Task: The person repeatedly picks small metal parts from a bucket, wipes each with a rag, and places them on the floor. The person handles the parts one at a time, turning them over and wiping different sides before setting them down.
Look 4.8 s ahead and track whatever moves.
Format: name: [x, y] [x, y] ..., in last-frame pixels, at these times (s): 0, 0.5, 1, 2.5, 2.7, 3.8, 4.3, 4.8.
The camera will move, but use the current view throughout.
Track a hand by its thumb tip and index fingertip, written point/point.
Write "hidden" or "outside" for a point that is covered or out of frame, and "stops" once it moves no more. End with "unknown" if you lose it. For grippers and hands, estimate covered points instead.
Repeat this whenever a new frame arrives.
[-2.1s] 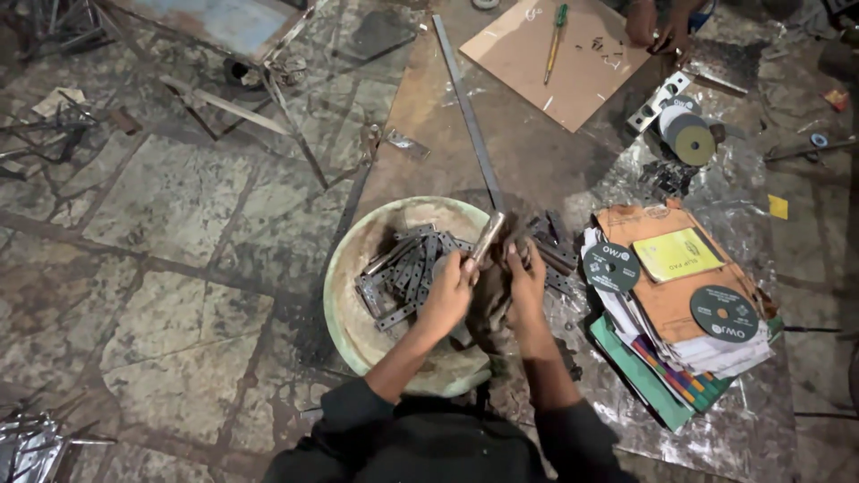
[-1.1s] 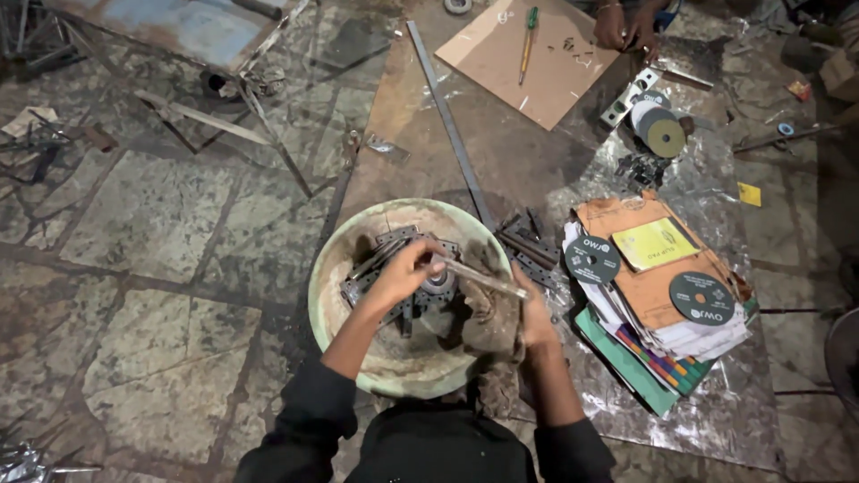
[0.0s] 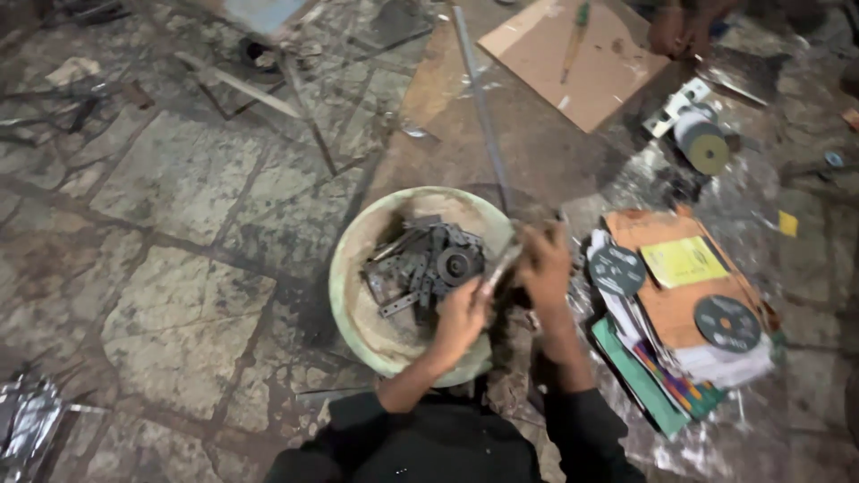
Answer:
dirty brown rag: [523, 275] [537, 277] [517, 321] hidden hidden [532, 308] hidden hidden
shiny steel rod: [501, 270] [521, 277] [531, 285] [558, 269] stops
left hand: [485, 285]/[490, 295] [508, 290]/[517, 305] [489, 294]/[484, 285] [564, 269]/[560, 267] [487, 276]/[485, 272] [499, 298]/[488, 270] [434, 272]/[432, 255] [404, 293]/[414, 292]
right hand: [527, 256]/[520, 224] [568, 251]/[567, 232] [542, 277]/[529, 273] unknown

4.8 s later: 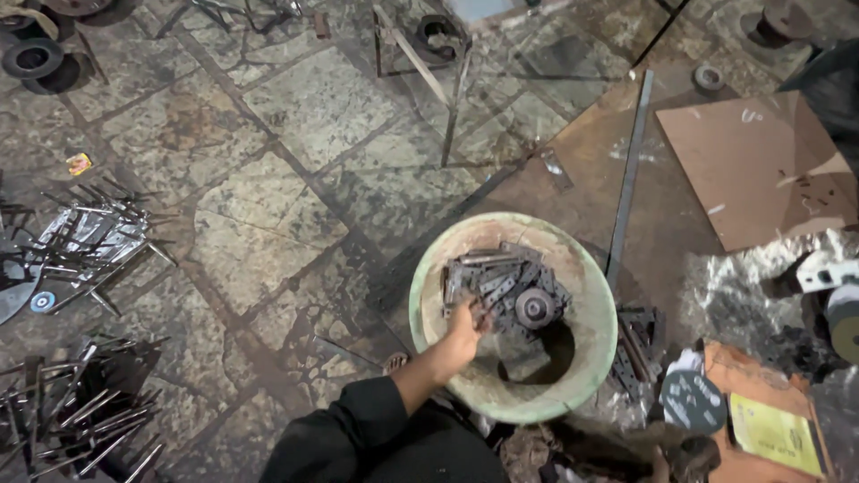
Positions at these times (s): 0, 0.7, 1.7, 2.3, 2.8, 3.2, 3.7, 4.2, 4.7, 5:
dirty brown rag: hidden [638, 457] [638, 444] [581, 330] [595, 340] [576, 344] [592, 356] [607, 359] [608, 354] [592, 357]
dark perforated flat metal bar: hidden hidden hidden [569, 331] [568, 314] [562, 334] [573, 343] [585, 349] [592, 348] [585, 335]
left hand: [471, 297]/[480, 301] [481, 293]/[484, 286] [496, 322]/[489, 322] [562, 334]/[571, 329] [562, 317]/[567, 311] [563, 328]/[572, 319] [568, 337]/[579, 334] [585, 347]/[594, 339] [590, 342]/[596, 333] [587, 336]/[592, 327]

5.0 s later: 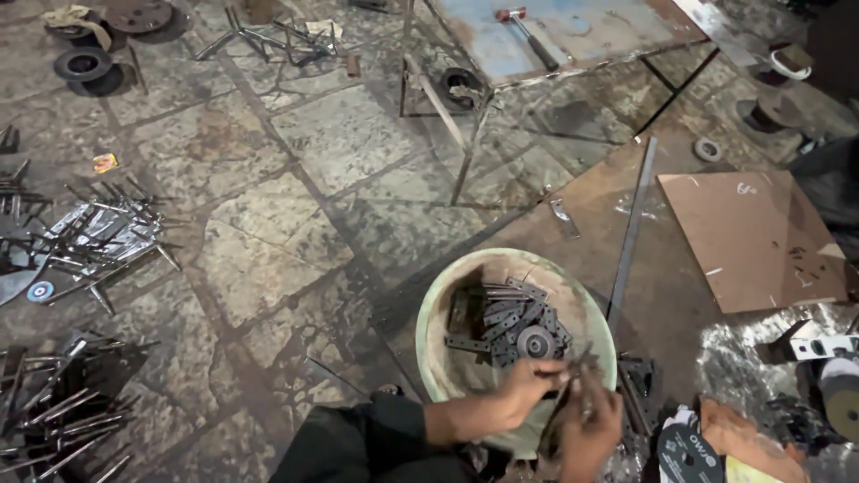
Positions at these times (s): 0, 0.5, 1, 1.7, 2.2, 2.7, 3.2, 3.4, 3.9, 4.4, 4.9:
dirty brown rag: [574, 396] [592, 392] [570, 391] [580, 383] [585, 388] [604, 397] [591, 385] [599, 391] [600, 391] [592, 384] [608, 385]
dark perforated flat metal bar: [569, 374] [586, 375] [577, 353] [567, 367] [571, 372] [573, 401] [576, 371] [589, 376] [592, 371] [591, 356] [598, 373]
left hand: [571, 376]/[576, 367] [579, 378]/[586, 367] [579, 363]/[586, 355] [573, 373]/[582, 366] [573, 375]/[583, 369] [560, 388]/[569, 381] [577, 373]/[583, 369] [587, 377]/[594, 371] [594, 372]/[600, 365] [585, 370]/[591, 363] [593, 378]/[599, 369]
right hand: [580, 384]/[591, 366] [596, 373]/[608, 355] [581, 379]/[591, 359] [588, 372]/[598, 355] [585, 392]/[597, 370] [592, 392]/[609, 364] [590, 375]/[602, 361] [602, 373]/[615, 362] [604, 373]/[615, 362] [592, 371]/[601, 365] [615, 371]/[629, 362]

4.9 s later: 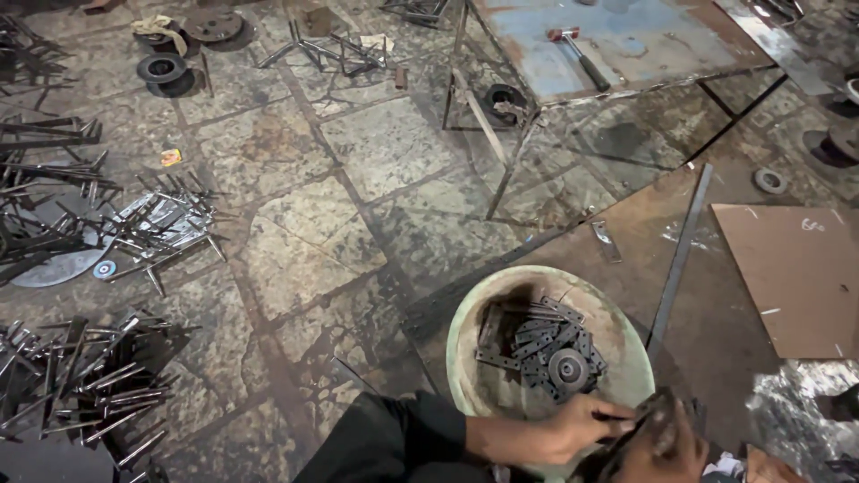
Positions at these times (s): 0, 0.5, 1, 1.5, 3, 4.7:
dirty brown rag: [644, 432] [630, 433] [633, 439] [635, 445] [611, 442] outside
dark perforated flat metal bar: [634, 417] [625, 407] [617, 409] [597, 399] [584, 423] hidden
left hand: [628, 422]/[635, 414] [618, 412]/[627, 404] [611, 407]/[623, 404] [597, 393]/[613, 401] [573, 411]/[585, 407] [595, 397]/[602, 383]

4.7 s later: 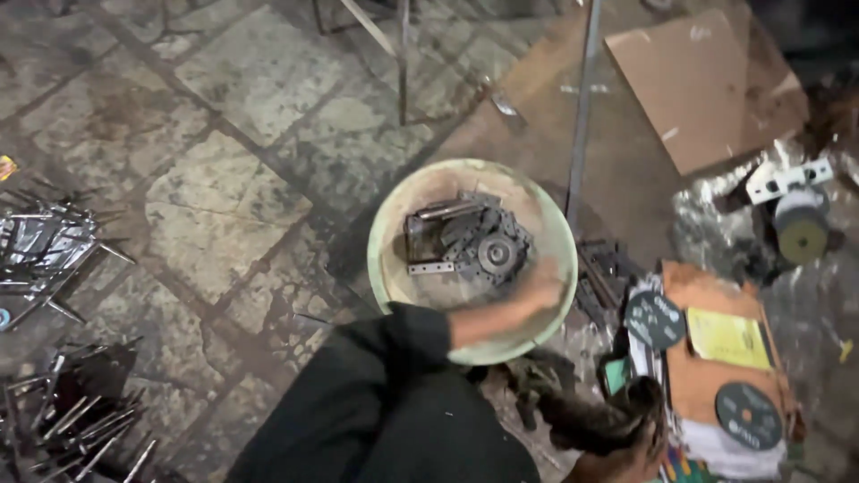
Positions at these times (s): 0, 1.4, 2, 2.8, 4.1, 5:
dirty brown rag: [597, 413] [564, 314] [551, 300] [629, 330] [550, 321] [599, 327]
grey perforated flat metal bar: [431, 268] [543, 296] [543, 280] [551, 328] hidden hidden
grey perforated flat metal bar: hidden hidden hidden hidden [536, 301] [557, 335]
left hand: [557, 284]/[561, 270] [551, 293]/[553, 293] [546, 278]/[553, 266] [558, 325]/[573, 315] [544, 299]/[557, 290] [544, 332]/[557, 325]
right hand: [624, 414]/[649, 407] [567, 309]/[579, 296] [551, 295]/[570, 277] [483, 259]/[492, 253] [556, 325]/[572, 300] [613, 332]/[625, 315]

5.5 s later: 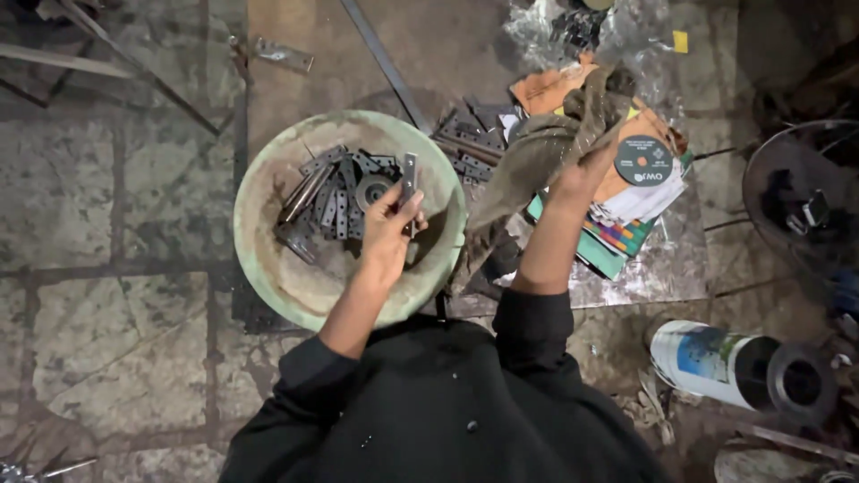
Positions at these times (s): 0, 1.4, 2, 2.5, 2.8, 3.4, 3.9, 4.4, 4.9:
dirty brown rag: [550, 150] [521, 273] [528, 270] [520, 268] [514, 272] [488, 258] [420, 223] [431, 231] [435, 219]
grey perforated flat metal bar: [409, 192] [456, 159] hidden hidden hidden hidden hidden hidden hidden
small grey metal bar: hidden hidden hidden hidden hidden [387, 232] [392, 195] [409, 215] [423, 208]
left hand: [418, 203]/[418, 187] [464, 158]/[451, 142] [328, 212]/[315, 197] [343, 210]/[339, 203] [331, 209]/[328, 204] [388, 223]/[387, 217] [402, 206]/[399, 181] [420, 222]/[418, 203] [422, 218]/[419, 194]
right hand: [586, 117]/[597, 91] [561, 259]/[568, 245] [572, 248]/[576, 234] [552, 248]/[552, 233] [546, 251]/[546, 237] [496, 238]/[500, 218] [419, 216]/[414, 186] [433, 224]/[418, 197] [428, 197]/[426, 177]

